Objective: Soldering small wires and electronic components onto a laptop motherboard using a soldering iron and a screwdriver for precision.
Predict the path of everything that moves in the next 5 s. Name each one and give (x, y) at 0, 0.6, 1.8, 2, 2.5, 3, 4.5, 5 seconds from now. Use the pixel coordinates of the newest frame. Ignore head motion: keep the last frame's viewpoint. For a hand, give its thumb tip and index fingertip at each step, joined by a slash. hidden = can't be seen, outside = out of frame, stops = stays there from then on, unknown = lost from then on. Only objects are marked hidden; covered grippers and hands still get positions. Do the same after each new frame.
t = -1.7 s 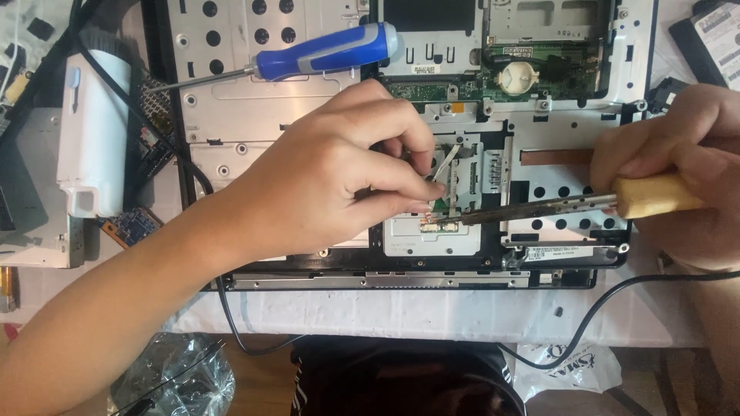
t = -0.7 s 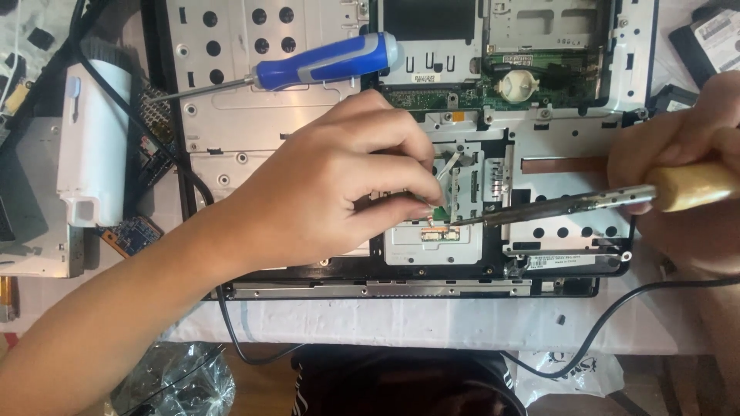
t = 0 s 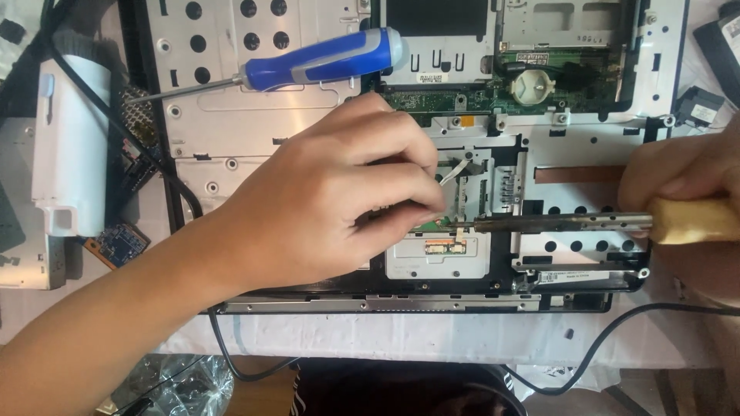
wooden-handled soldering iron: (664, 221) (665, 222) (671, 100) (558, 122) (516, 92) (543, 91) (532, 93) (534, 94)
blue and grey screwdriver: (274, 73) (274, 73) (274, 73) (274, 73) (327, 64) (224, 33) (312, 64) (315, 66)
thin white ribbon cable: (452, 174) (451, 174) (463, 204) (466, 202) (452, 198) (451, 173) stops
left hand: (439, 208)/(431, 210) (438, 208)/(429, 210) (448, 211)/(460, 201) (447, 223)/(447, 216) (349, 97)/(336, 30) (245, 34)/(273, 19) (275, 7)/outside (287, 15)/outside
right hand: (646, 232)/(651, 187) (667, 225)/(661, 190) (549, 205)/(642, 185) (499, 209)/(539, 200) (449, 183)/(501, 181) (456, 177)/(510, 170) (454, 183)/(492, 165) (459, 186)/(492, 168)

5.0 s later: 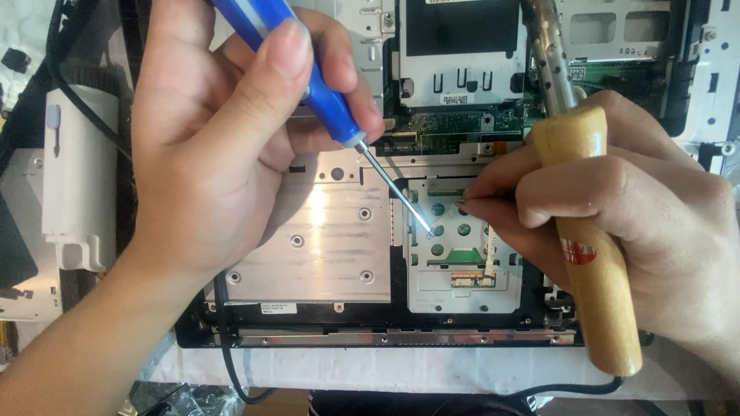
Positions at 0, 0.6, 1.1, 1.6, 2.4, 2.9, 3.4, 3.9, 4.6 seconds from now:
wooden-handled soldering iron: (569, 127) (630, 95) (616, 96) (620, 97) (619, 113) (625, 106) stops
blue and grey screwdriver: (325, 102) (222, 131) (345, 221) (342, 203) (332, 210) (364, 237) (372, 236) (378, 234) (360, 222)
thin white ribbon cable: (474, 210) (475, 205) (473, 211) (476, 210) (482, 222) stops
left hand: (294, 56)/outside (310, 84)/(291, 51) (435, 227)/(431, 172) (429, 210)/(410, 170) (428, 199)/(422, 156) (440, 232)/(413, 184) (437, 231)/(415, 182) (432, 240)/(424, 171) (444, 237)/(420, 161)
right hand: (482, 222)/(520, 208) (507, 213)/(581, 185) (507, 221)/(590, 189) (511, 225)/(589, 189) (508, 250)/(604, 212) (516, 243)/(608, 200) (515, 243)/(602, 199) stops

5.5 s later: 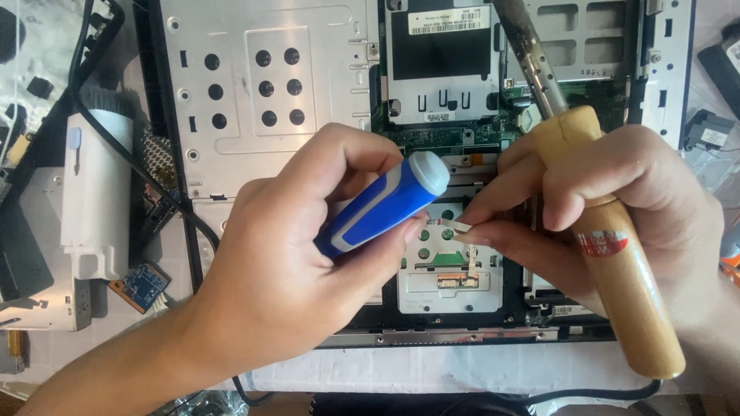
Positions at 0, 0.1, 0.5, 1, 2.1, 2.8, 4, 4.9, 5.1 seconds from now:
wooden-handled soldering iron: (565, 125) (566, 125) (550, 140) (558, 134) (516, 183) (517, 175) stops
blue and grey screwdriver: (351, 225) (353, 225) (364, 231) (363, 233) (239, 154) (293, 144) (302, 146) stops
thin white ribbon cable: (458, 226) (457, 228) (453, 238) (459, 235) (430, 243) stops
left hand: (417, 234)/(399, 180) (417, 234)/(403, 180) (411, 247)/(410, 198) (420, 235)/(410, 191) (139, 66)/(273, 97) (270, 103)/(291, 95) (292, 106)/(305, 103) (291, 101)/(300, 99) (296, 105)/(309, 98)
right hand: (486, 245)/(556, 209) (487, 247)/(554, 211) (483, 257)/(544, 222) (484, 262)/(553, 219) (458, 269)/(488, 238) (453, 248)/(499, 239) (480, 253)/(487, 234) (480, 253)/(482, 233) (469, 249)/(474, 234)

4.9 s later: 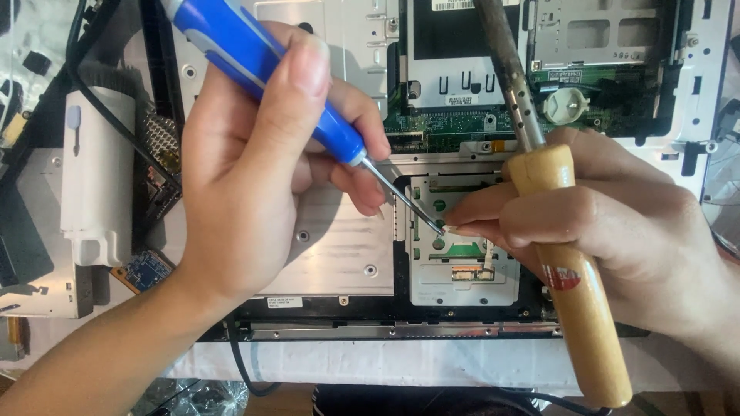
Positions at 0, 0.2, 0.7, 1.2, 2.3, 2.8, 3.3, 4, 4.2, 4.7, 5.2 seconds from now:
wooden-handled soldering iron: (540, 163) (540, 162) (539, 165) (536, 164) (539, 160) (538, 160) (537, 161) (553, 134) (560, 131) (719, 58) (695, 57)
blue and grey screwdriver: (323, 122) (324, 123) (321, 119) (321, 120) (322, 126) (323, 121) (330, 116) (277, 121) (318, 186) stops
thin white ribbon cable: (452, 229) (453, 228) (453, 230) (450, 230) (451, 229) (451, 228) (451, 229) (459, 240) (472, 240) (492, 217) (506, 230)
left hand: (311, 70)/(317, 71) (316, 74)/(327, 70) (307, 72)/(319, 68) (312, 75)/(322, 69) (308, 77)/(324, 71) (315, 70)/(320, 65) (338, 57)/(330, 68) (358, 97)/(299, 74) (461, 227)/(439, 206) (450, 263)/(489, 236) (487, 282)/(510, 266)
right hand: (501, 243)/(504, 222) (489, 238)/(495, 222) (501, 246)/(499, 224) (500, 247)/(497, 224) (496, 243)/(491, 218) (498, 247)/(492, 219) (501, 250)/(502, 228) (504, 247)/(534, 218) (505, 248)/(547, 212) (619, 163)/(715, 127) (630, 138)/(668, 117)

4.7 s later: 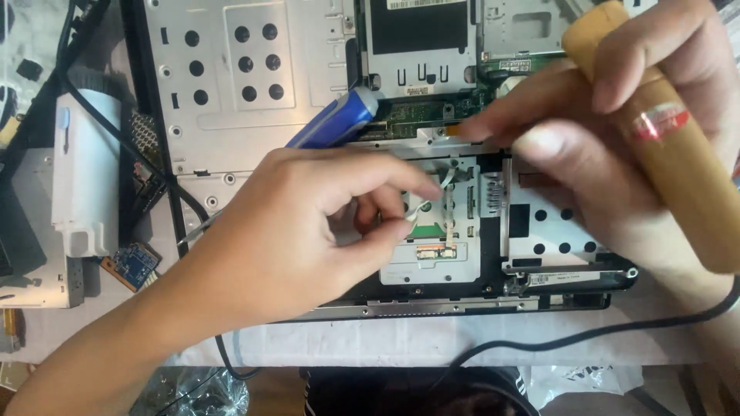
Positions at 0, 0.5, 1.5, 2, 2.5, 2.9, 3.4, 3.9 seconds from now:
wooden-handled soldering iron: (599, 29) (586, 30) (602, 48) hidden hidden hidden hidden hidden
thin white ribbon cable: (439, 187) (451, 198) (443, 191) (445, 187) stops
left hand: (404, 231)/(437, 204) (436, 246)/(457, 231) (435, 239)/(446, 228) (437, 236)/(450, 218) (436, 237)/(448, 227) (428, 213)/(444, 219) (424, 209)/(443, 215) (432, 223)/(439, 218)
right hand: (535, 127)/(606, 89) (542, 104)/(574, 85) (594, 56)/(519, 100) (575, 143)/(550, 106) (575, 127)/(539, 97) (564, 164)/(538, 106) (561, 191)/(541, 107) (574, 168)/(543, 112)

